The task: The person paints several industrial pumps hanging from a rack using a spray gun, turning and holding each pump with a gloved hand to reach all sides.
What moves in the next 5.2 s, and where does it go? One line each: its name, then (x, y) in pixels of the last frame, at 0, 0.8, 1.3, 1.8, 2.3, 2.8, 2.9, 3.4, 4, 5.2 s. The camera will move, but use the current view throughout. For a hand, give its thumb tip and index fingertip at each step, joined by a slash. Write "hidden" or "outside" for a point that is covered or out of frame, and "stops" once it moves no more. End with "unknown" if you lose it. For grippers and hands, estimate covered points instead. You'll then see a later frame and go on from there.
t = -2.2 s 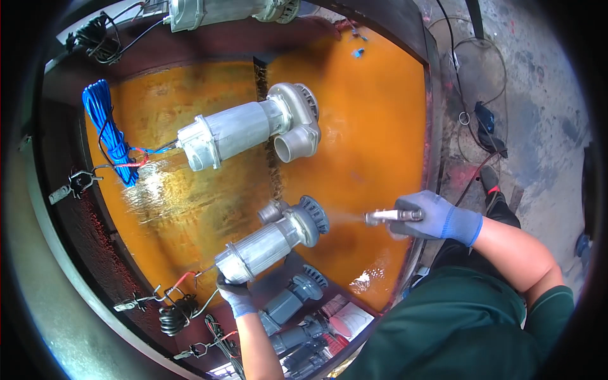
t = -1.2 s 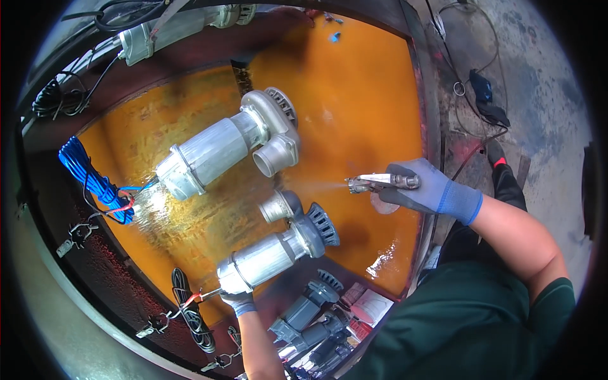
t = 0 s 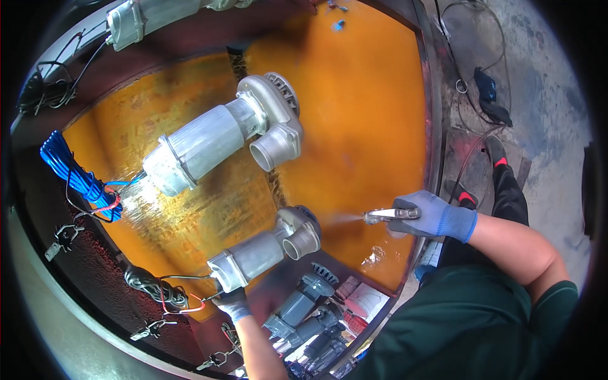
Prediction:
metal spray gun: (390, 216) (408, 249) (403, 236) (403, 237) (393, 270) (359, 263) (354, 299) (344, 303) (342, 299) (311, 278)
submersible pump with black cable: (263, 252) (264, 251) (261, 245) (259, 248) (261, 245) (268, 230) (263, 236) (263, 238) (254, 260) (264, 230)
left hand: (204, 293)/(212, 271) (217, 279)/(216, 266) (208, 275)/(212, 261) (205, 272)/(212, 261) (205, 272)/(213, 260) (212, 267)/(215, 255) (214, 267)/(218, 257) (221, 251)/(221, 246) (232, 280)/(228, 272) (225, 253)/(227, 248)
right hand: (393, 230)/(398, 222) (418, 256)/(416, 246) (407, 249)/(413, 236) (407, 250)/(411, 237) (399, 271)/(403, 256) (366, 276)/(370, 263) (362, 305)/(365, 292) (350, 315)/(355, 300) (349, 309)/(348, 296) (325, 293)/(328, 283)

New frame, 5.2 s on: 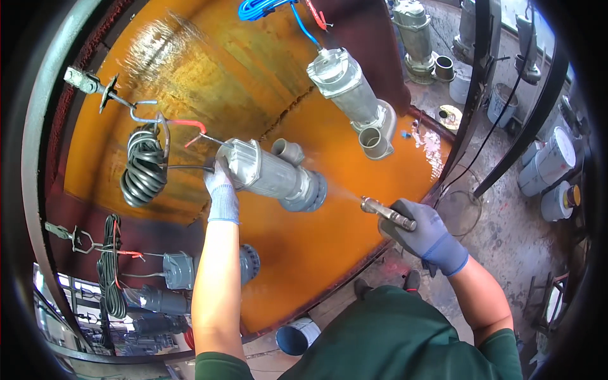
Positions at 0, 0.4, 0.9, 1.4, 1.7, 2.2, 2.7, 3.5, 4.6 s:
metal spray gun: (387, 214) (365, 225) (366, 236) (323, 208) (376, 201) (416, 235) (419, 223) (418, 259) (382, 275)
submersible pump with black cable: (272, 176) (272, 182) (274, 180) (280, 177) (278, 178) (266, 187) (264, 194) (279, 185) (271, 189)
coiled black power cable: (144, 164) (144, 164) (144, 164) (144, 164) (144, 164) (144, 164) (161, 120) (213, 65) (209, 80)
left hand: (219, 155)/(219, 153) (219, 156)/(213, 150) (225, 157)/(223, 146) (229, 150)/(228, 144) (228, 152)/(227, 144) (191, 203)/(180, 192) (135, 174)/(125, 161) (182, 113)/(144, 81) (216, 94)/(195, 59)
right hand: (386, 230)/(397, 223) (368, 235)/(380, 224) (372, 252)/(379, 234) (332, 224)/(342, 206) (376, 227)/(388, 216) (412, 255)/(417, 246) (419, 239)/(427, 234) (424, 270)/(430, 258) (390, 282)/(397, 268)

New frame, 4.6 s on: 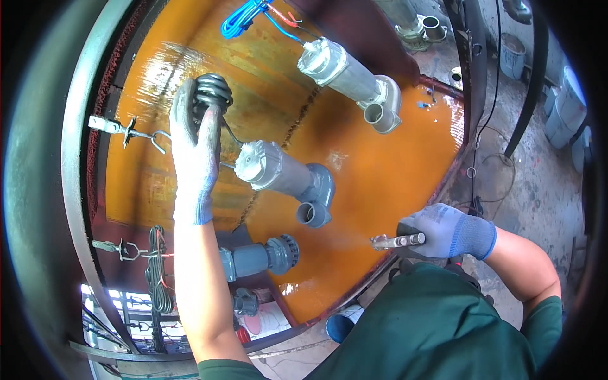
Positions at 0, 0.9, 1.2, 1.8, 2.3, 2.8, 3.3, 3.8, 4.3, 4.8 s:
metal spray gun: (396, 241) (363, 214) (310, 221) (287, 211) (408, 202) (421, 225) (405, 210) (382, 210) (380, 210) (394, 237)
submersible pump with black cable: (284, 176) (283, 180) (283, 180) (283, 180) (283, 180) (282, 179) (288, 170) (293, 166) (292, 167) (288, 171)
coiled black power cable: (209, 98) (200, 105) (200, 105) (200, 105) (200, 105) (207, 112) (185, 145) (180, 147) (181, 147) (183, 152)
left hand: (213, 108)/(192, 86) (351, 300)/(351, 299) (361, 313)/(364, 314) (366, 312)/(368, 313) (338, 283)/(341, 283) (204, 117)/(186, 93) (184, 170)/(160, 151) (175, 190)/(149, 173) (175, 195)/(149, 177) (177, 199)/(152, 182)
right hand: (404, 248)/(412, 234) (376, 224)/(377, 198) (320, 231)/(330, 207) (295, 222)/(301, 198) (413, 218)/(411, 207) (426, 240)/(427, 230) (411, 223)/(415, 214) (388, 217)/(396, 207) (384, 223)/(393, 212) (400, 240)/(406, 228)

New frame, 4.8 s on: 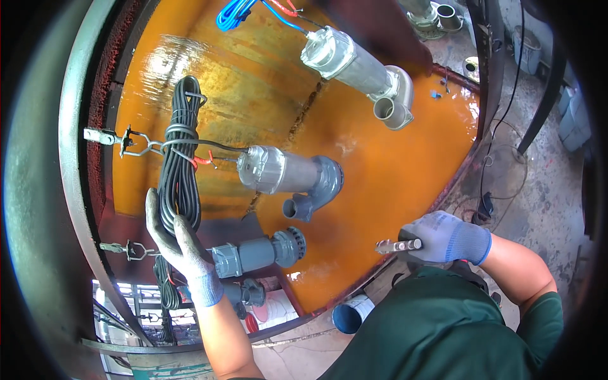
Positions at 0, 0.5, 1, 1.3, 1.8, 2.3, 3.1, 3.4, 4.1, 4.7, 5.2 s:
metal spray gun: (398, 246) (390, 216) (383, 205) (380, 173) (418, 200) (404, 217) (367, 167) (363, 160) (319, 119) (406, 123) (421, 188)
submersible pump with black cable: (290, 174) (291, 170) (293, 170) (293, 172) (296, 174) (303, 171) (289, 180) (291, 180) (294, 169) stops
coiled black power cable: (181, 157) (181, 155) (182, 159) (181, 160) (174, 156) (170, 174) (170, 192) (170, 186) (182, 170) (184, 163) (177, 165)
left hand: (174, 214)/(149, 195) (170, 217)/(150, 201) (163, 229)/(151, 216) (158, 232)/(151, 220) (158, 180)/(138, 157) (148, 161)/(160, 159) (148, 199)/(158, 182) (145, 209)/(151, 192) (157, 205)/(162, 184) (158, 199)/(161, 183) (159, 195)/(160, 182)
right hand: (404, 250)/(411, 237) (395, 225)/(406, 213) (388, 212)/(400, 199) (384, 188)/(396, 178) (422, 219)/(426, 210) (413, 224)/(424, 209) (374, 183)/(384, 171) (371, 172)/(378, 155) (326, 131)/(351, 121) (404, 143)/(397, 130) (420, 216)/(422, 202)

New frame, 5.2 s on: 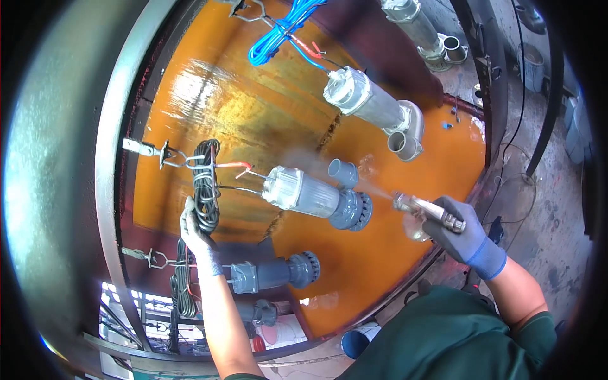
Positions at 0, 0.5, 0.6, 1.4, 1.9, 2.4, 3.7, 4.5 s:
metal spray gun: (425, 210) (427, 255) (438, 230) (425, 266) (435, 244) (434, 244) (426, 227) (432, 229)
coiled black power cable: (205, 185) (204, 189) (204, 189) (203, 191) (202, 189) (204, 176) (207, 157) (207, 153)
left hand: (189, 210)/(190, 199) (187, 211)/(189, 199) (186, 210)/(188, 198) (183, 213)/(186, 202) (183, 214)/(184, 202) (185, 207)/(187, 199) (190, 188)/(190, 187) (190, 188)/(190, 188)
right hand: (424, 235)/(425, 223) (430, 265)/(432, 250) (436, 250)/(440, 237) (428, 274)/(432, 264) (432, 258)/(438, 251) (435, 257)/(437, 252) (426, 241)/(431, 234) (428, 247)/(434, 242)

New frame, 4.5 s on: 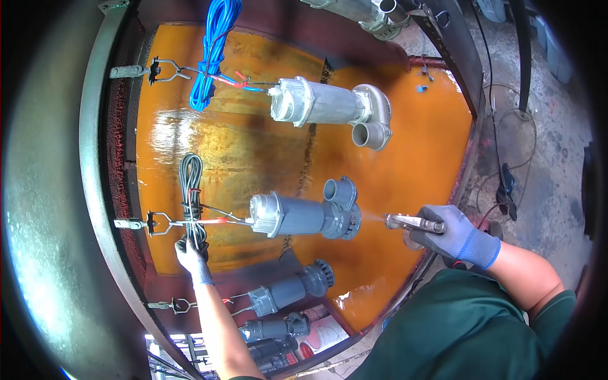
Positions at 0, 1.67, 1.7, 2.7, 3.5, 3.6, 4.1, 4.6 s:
metal spray gun: (413, 224) (397, 237) (399, 227) (409, 218) (407, 234) (407, 226) (406, 246) (413, 227)
coiled black power cable: (192, 201) (196, 167) (197, 167) (198, 180) (195, 215) (194, 217) (194, 224) (195, 227)
left hand: (188, 237)/(188, 236) (187, 184)/(180, 177) (187, 184)/(180, 178) (186, 197)/(178, 185) (162, 232)/(173, 210) (162, 240)/(169, 217) (174, 266)/(176, 244) (182, 280)/(179, 259)
right hand: (412, 245)/(420, 236) (402, 248)/(405, 239) (402, 240)/(405, 232) (406, 234)/(412, 231) (410, 247)/(412, 236) (408, 241)/(410, 230) (408, 258)/(409, 245) (412, 249)/(414, 239)

